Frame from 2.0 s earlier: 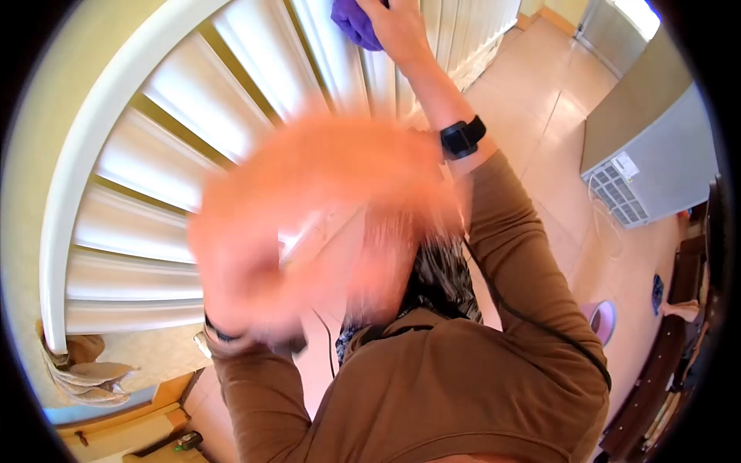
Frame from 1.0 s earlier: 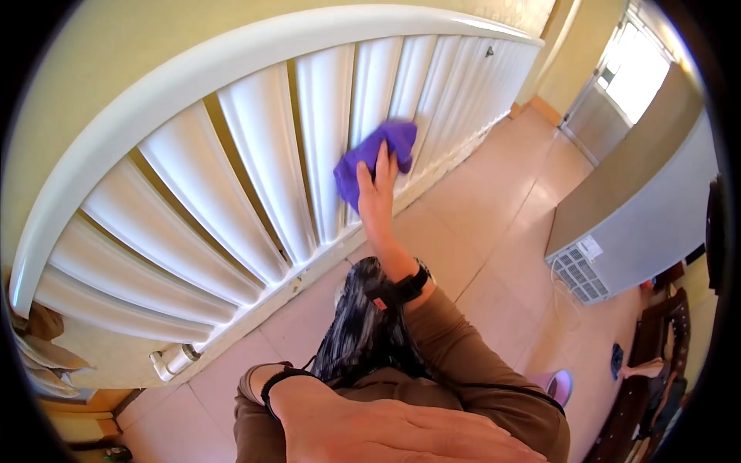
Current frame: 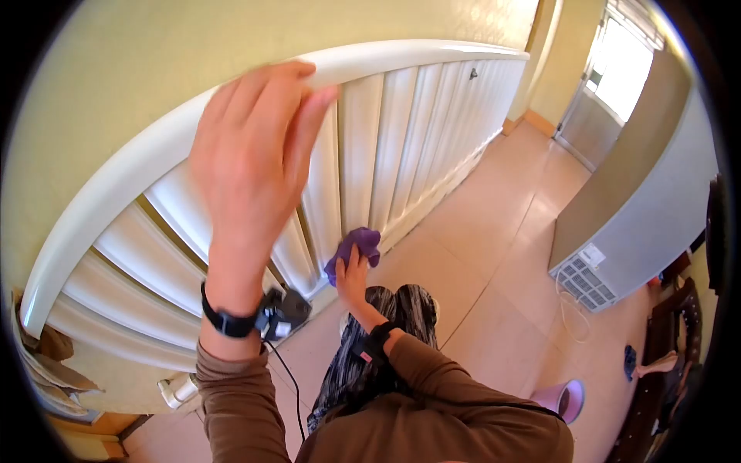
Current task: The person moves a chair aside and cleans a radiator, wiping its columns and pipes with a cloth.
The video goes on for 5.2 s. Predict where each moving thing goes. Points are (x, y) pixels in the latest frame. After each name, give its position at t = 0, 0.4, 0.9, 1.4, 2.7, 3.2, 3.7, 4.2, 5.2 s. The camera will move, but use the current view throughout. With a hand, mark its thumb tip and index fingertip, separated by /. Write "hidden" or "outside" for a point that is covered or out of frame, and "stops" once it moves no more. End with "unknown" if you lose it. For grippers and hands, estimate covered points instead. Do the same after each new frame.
purple cleaning cloth: (353, 251) (359, 204) (373, 129) (368, 234) (404, 187) (399, 245) (529, 296) (468, 71) (456, 205)
left hand: (334, 96)/(305, 99) (374, 49)/(339, 49) (376, 55)/(340, 55) (374, 49)/(334, 42) (383, 53)/(344, 20) (373, 48)/(337, 41) (361, 48)/(335, 20) (379, 44)/(351, 22) (379, 44)/(346, 25)
right hand: (337, 259)/(354, 242) (328, 225)/(351, 197) (345, 155)/(367, 129) (350, 243)/(373, 229) (383, 196)/(402, 183) (402, 228)/(401, 224) (538, 285)/(532, 279) (461, 69)/(484, 60) (450, 188)/(451, 190)

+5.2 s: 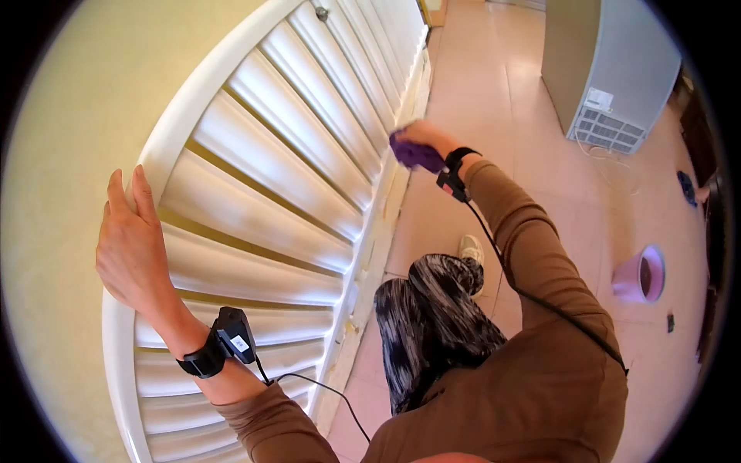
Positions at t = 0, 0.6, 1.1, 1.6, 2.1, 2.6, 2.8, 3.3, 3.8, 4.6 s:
purple cleaning cloth: (415, 152) (349, 69) (398, 193) (323, 191) (230, 392) outside outside (237, 439) (220, 432) (299, 400)
left hand: (138, 173)/(116, 177) (136, 181)/(109, 178) (139, 177)/(113, 173) (142, 193)/(118, 196) (256, 404)/(228, 383) outside (207, 454)/outside (247, 436)/(241, 436) (229, 421)/(221, 423) (309, 405)/(297, 399)
right hand: (396, 141)/(400, 139) (331, 80)/(344, 55) (388, 193)/(390, 181) (313, 173)/(324, 150) (267, 404)/(232, 400) (114, 327)/(103, 307) (115, 330)/(105, 308) (114, 323)/(103, 307) (115, 316)/(107, 296) (114, 326)/(105, 295)

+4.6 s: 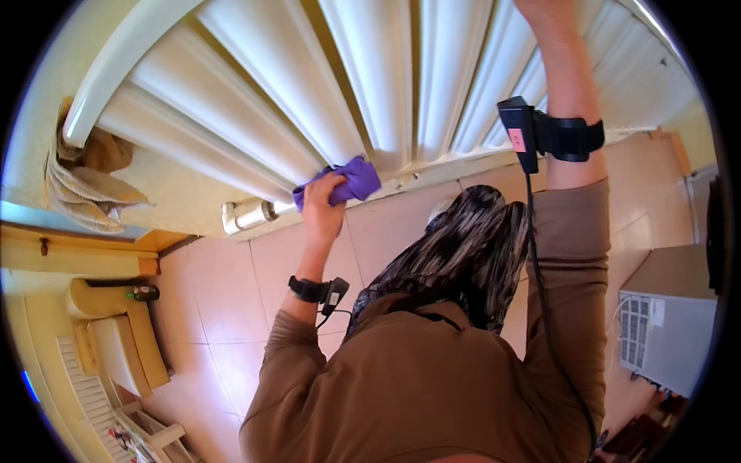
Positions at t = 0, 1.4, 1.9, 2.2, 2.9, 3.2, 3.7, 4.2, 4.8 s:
purple cleaning cloth: (340, 184) hidden hidden (431, 114) (480, 77) (519, 26) (511, 123) (620, 172) (622, 8)

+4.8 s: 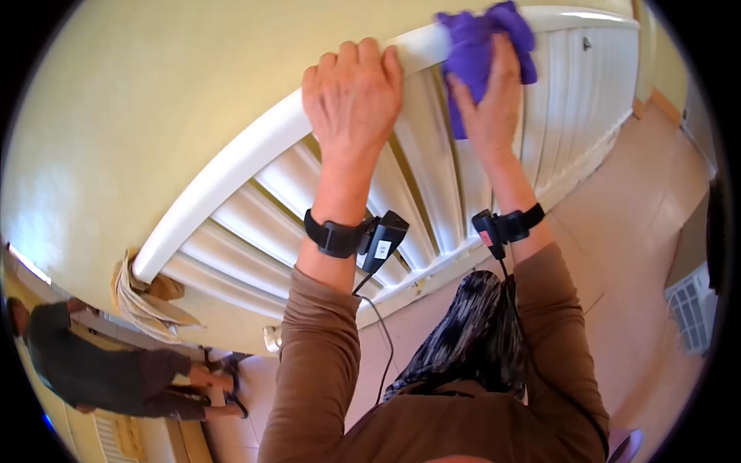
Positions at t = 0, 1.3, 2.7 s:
purple cleaning cloth: (484, 61) (489, 190) (469, 253)
left hand: (385, 51)/(371, 54) (391, 53)/(376, 53) (390, 57)/(356, 46)
right hand: (449, 77)/(491, 37) (487, 176)/(510, 168) (475, 239)/(483, 238)

